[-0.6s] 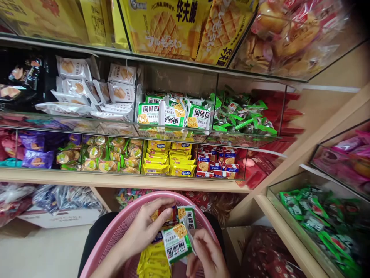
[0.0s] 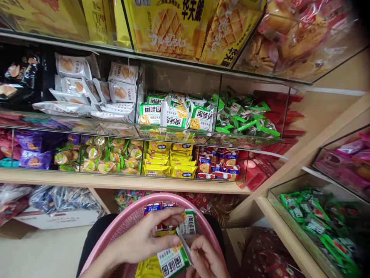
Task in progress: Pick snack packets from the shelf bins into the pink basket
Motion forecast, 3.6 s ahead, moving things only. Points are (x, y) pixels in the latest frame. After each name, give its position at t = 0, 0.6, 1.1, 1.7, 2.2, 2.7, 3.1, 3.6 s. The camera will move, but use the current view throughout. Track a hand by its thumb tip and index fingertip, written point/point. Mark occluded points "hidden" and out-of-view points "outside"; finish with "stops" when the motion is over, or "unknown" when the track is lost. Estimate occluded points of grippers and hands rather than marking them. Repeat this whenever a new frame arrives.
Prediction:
green and white cracker packets: (176, 259) (185, 220) (185, 209) (188, 220) (189, 222) (192, 224) stops
left hand: (179, 241)/(186, 211) (191, 216)/(189, 200) (187, 199)/(184, 191) (193, 211)/(192, 202) (188, 212)/(193, 207) (186, 242)/(196, 203) (183, 243)/(197, 205) (188, 242)/(194, 202)

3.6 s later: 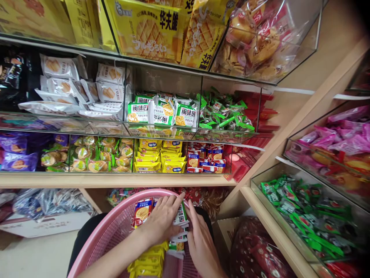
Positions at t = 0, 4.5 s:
right hand: (196, 233)/(189, 203) outside

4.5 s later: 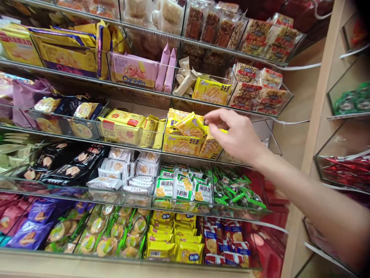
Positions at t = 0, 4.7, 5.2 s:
yellow waffle packet: (212, 91) (275, 240) outside
right hand: (213, 132)/(205, 127) (288, 220)/(278, 220) outside

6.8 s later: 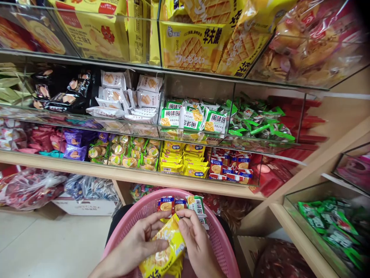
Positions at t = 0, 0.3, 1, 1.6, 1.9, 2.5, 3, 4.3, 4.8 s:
yellow waffle packet: (163, 249) (153, 242) (136, 238) (141, 250) (127, 258) outside hidden (176, 232) (177, 235)
left hand: (169, 245)/(174, 213) (157, 225)/(157, 202) (138, 224)/(131, 207) (141, 238)/(142, 221) (132, 259)/(132, 227) outside unknown
right hand: (181, 222)/(176, 218) (198, 221)/(195, 214) (208, 220)/(206, 211) (212, 222)/(209, 214) (214, 220)/(210, 212) (215, 218)/(210, 211) (214, 219)/(209, 212) (197, 236)/(201, 213) (199, 232)/(203, 213)

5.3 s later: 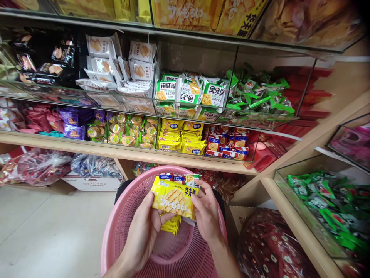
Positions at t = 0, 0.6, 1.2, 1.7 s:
yellow waffle packet: (173, 198) (167, 206) (168, 217) (171, 253)
left hand: (156, 192)/(163, 182) (147, 198)/(151, 195) (138, 185)/(136, 190) (137, 185)/(135, 191)
right hand: (193, 195)/(197, 182) (184, 202)/(181, 190) (187, 210)/(184, 200) (180, 249)/(182, 238)

